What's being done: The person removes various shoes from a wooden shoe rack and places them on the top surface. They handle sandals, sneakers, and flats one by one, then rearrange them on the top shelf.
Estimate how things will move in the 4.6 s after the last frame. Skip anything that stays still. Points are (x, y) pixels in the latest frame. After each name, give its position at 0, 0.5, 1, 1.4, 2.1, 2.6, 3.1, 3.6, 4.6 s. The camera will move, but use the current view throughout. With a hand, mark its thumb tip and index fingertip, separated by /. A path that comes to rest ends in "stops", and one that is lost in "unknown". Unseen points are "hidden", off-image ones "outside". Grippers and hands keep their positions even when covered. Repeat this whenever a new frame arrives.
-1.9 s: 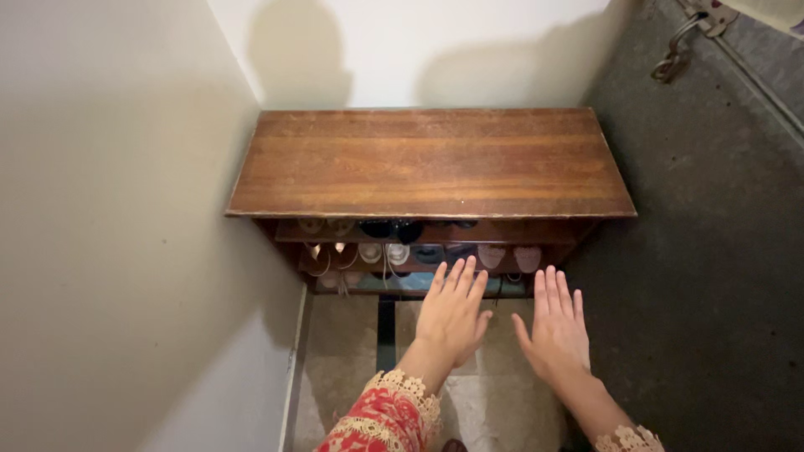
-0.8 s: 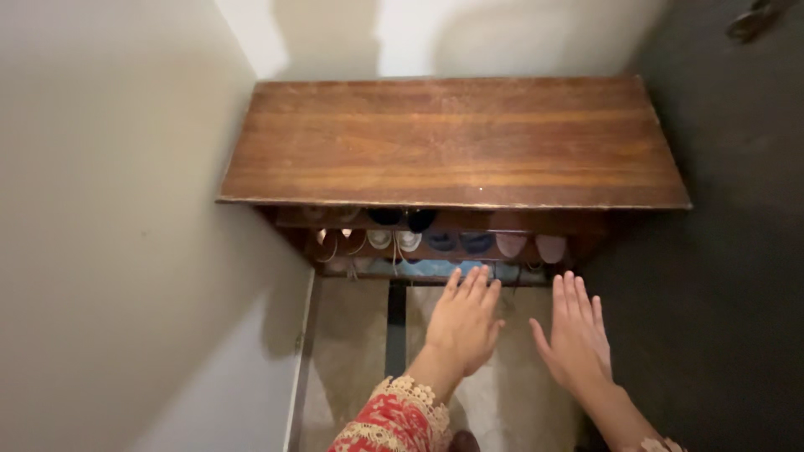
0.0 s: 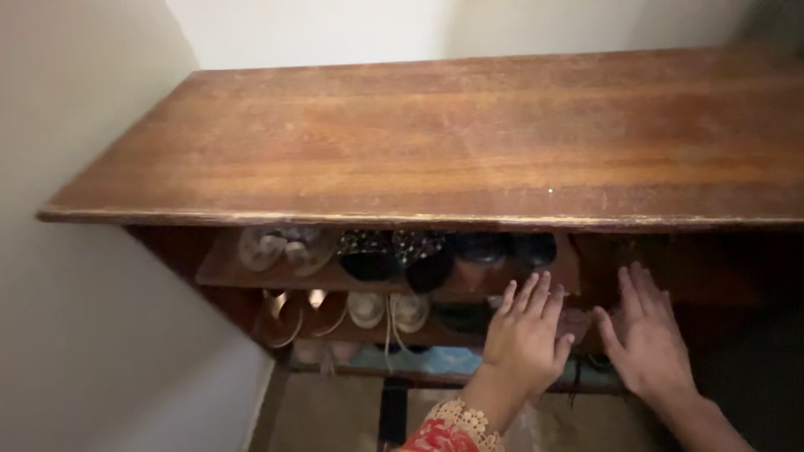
brown bow sandal: hidden (601, 232) (599, 222) (612, 248) (616, 279) (612, 287) (618, 290) (635, 293) (714, 313)
black sneaker: (534, 249) (534, 249) (534, 249) (534, 249) hidden hidden (563, 267) (544, 286) (525, 267)
left hand: (569, 337)/(556, 287) (556, 331)/(551, 286) (560, 315)/(555, 287) (556, 317)/(549, 286) (550, 260)/(524, 215) (567, 248)/(535, 232) (569, 281)/(555, 230) (546, 270)/(547, 240) (670, 282)/(660, 231)
right hand: (598, 311)/(629, 267) (600, 288)/(611, 266) (584, 245)/(608, 206) (591, 265)/(622, 239) (597, 305)/(632, 284) (598, 309)/(631, 288) (604, 315)/(639, 294) (624, 311)/(662, 299) (689, 340)/(728, 337)

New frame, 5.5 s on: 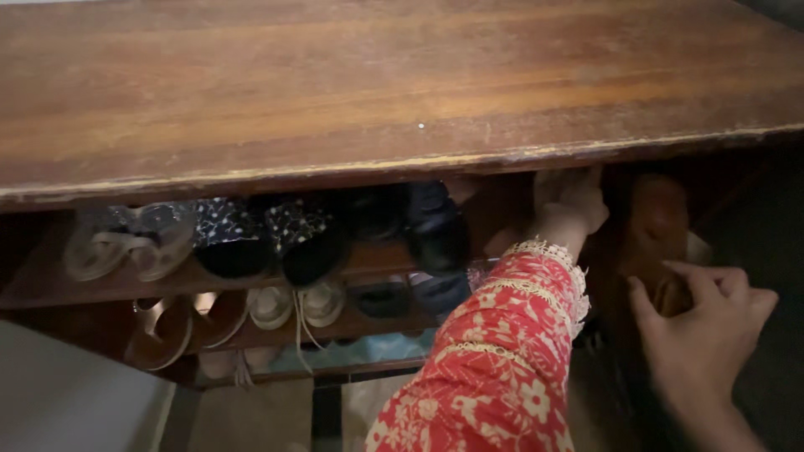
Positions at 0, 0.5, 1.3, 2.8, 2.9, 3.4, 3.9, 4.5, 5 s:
brown bow sandal: (657, 270) (682, 279) outside (358, 51) stops
brown bow sandal: hidden (573, 254) (675, 224) (647, 40) (673, 21) outside (644, 35) stops
left hand: (595, 200)/(590, 154) (601, 254)/(582, 210) unknown
right hand: (639, 292)/(674, 280) (675, 301)/(713, 288) outside outside outside outside (684, 103)/(645, 119) (515, 341)/(503, 327) (484, 313)/(487, 288)

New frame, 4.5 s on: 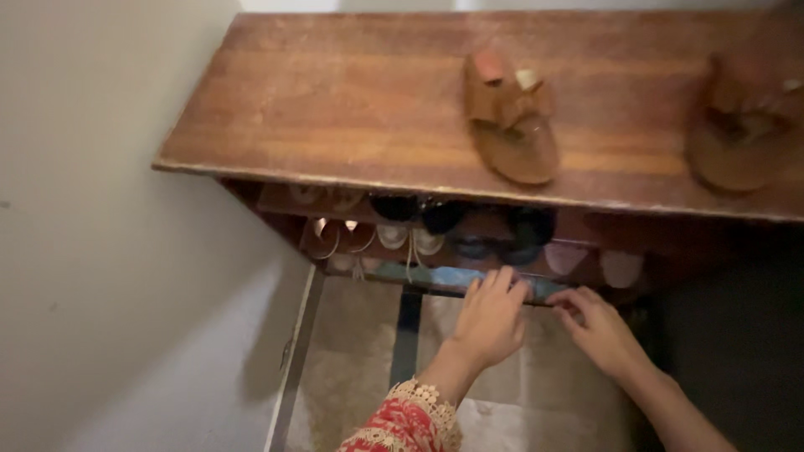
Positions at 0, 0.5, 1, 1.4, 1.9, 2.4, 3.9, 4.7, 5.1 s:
black sneaker: (533, 226) (533, 226) (533, 226) (542, 224) (546, 290) (574, 306) (624, 91) stops
left hand: (517, 319)/(525, 297) (491, 301)/(499, 278) (484, 287)/(490, 266) (482, 286)/(487, 264) (505, 295)/(502, 275) (538, 260)/(510, 216) (495, 276)/(486, 267) (459, 289)/(462, 260) (454, 277)/(458, 247)
right hand: (560, 313)/(554, 303) (542, 287)/(549, 271) (517, 247)/(580, 229) (520, 250)/(588, 227) (526, 344)/(582, 329) (566, 351)/(637, 343) (524, 298)/(536, 273) (483, 247)/(520, 234) (473, 217)/(505, 191)

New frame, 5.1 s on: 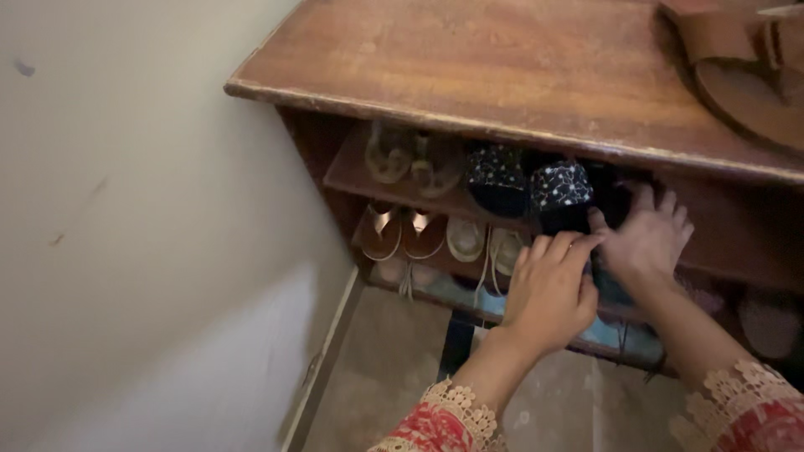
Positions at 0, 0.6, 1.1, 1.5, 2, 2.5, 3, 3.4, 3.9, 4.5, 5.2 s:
black sneaker: (616, 191) (623, 203) (633, 207) (638, 208) (640, 216) (669, 244) (693, 358) (694, 113) outside outside outside
left hand: (584, 280)/(598, 234) (583, 278)/(595, 234) (589, 283)/(594, 230) (600, 284)/(599, 226) (550, 256)/(562, 228) (620, 310)/(635, 268) (703, 294)/(686, 262) outside outside outside (579, 212)/(592, 165)
right hand: (590, 214)/(643, 185) (585, 222)/(679, 199) (600, 223)/(707, 214) (601, 228)/(686, 195) (617, 239)/(697, 190) (632, 289)/(745, 232) (645, 447)/(784, 406) (633, 271)/outside (619, 45)/outside (650, 50)/outside (581, 191)/(634, 137)

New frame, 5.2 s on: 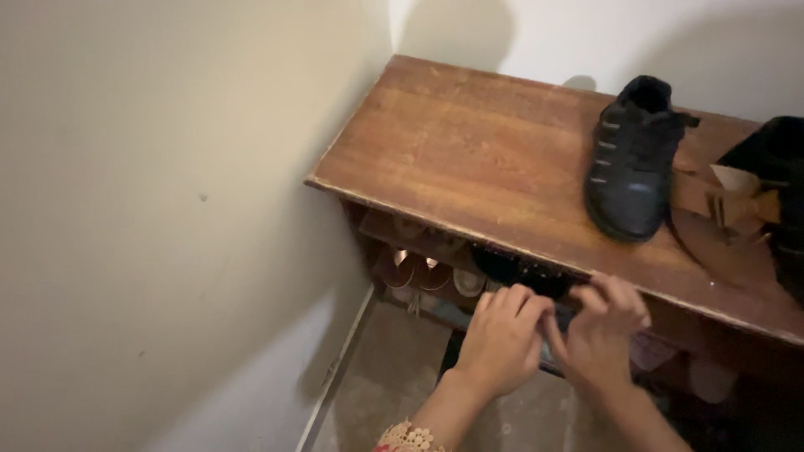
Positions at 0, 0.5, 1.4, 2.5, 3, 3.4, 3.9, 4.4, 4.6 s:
black floral slide: (495, 261) (495, 261) (517, 242) (444, 308) (326, 313) (359, 226) (485, 200) (576, 165) (577, 165)
black floral slide: (544, 277) (544, 277) (546, 264) (490, 332) (378, 315) (458, 158) (502, 127) (495, 131) (495, 131)
left hand: (538, 334)/(547, 308) (495, 341)/(504, 313) (523, 269)/(514, 227) (422, 342)/(431, 301) (309, 355)/(285, 317) (345, 255)/(297, 215) (478, 236)/(451, 177) (551, 184)/(591, 102) (561, 201)/(590, 130)
right hand: (545, 311)/(577, 288) (519, 337)/(542, 313) (524, 282)/(559, 240) (477, 367)/(502, 319) (381, 362)/(397, 303) (446, 203)/(484, 133) (509, 139)/(551, 81) (692, 151)/(699, 118) (633, 179)/(632, 145)

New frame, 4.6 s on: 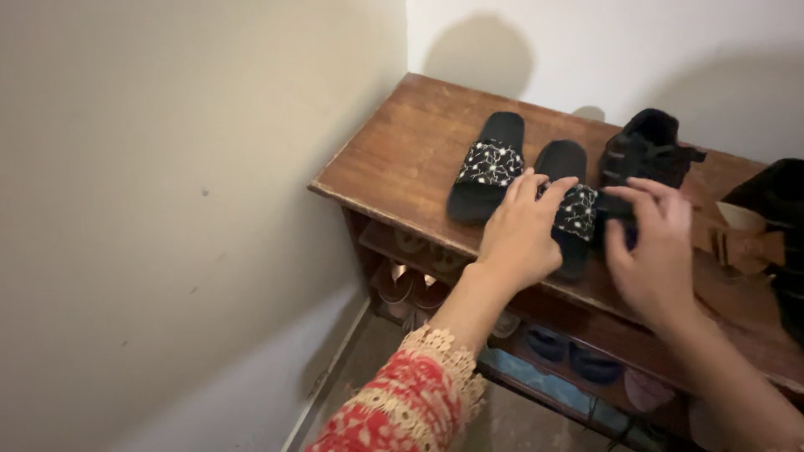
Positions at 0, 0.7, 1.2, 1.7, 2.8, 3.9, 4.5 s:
black floral slide: (565, 207) (570, 206) (548, 220) stops
black floral slide: (489, 167) (511, 166) (501, 178) stops
beige sandal with silver strap: (448, 260) (448, 260) (448, 260) (448, 260) (454, 262) (417, 316) (322, 324)
left hand: (546, 239)/(574, 177) (532, 205)/(503, 159) (456, 360)/(466, 308) (436, 393)/(441, 342) (426, 309)/(410, 276) (374, 334)/(367, 307) (282, 316)/(274, 291)
right hand: (613, 225)/(612, 194) (547, 228)/(549, 189) (520, 319)/(526, 284) (480, 385)/(485, 344) (447, 275)/(479, 240) (410, 344)/(425, 317) (335, 367)/(339, 323)

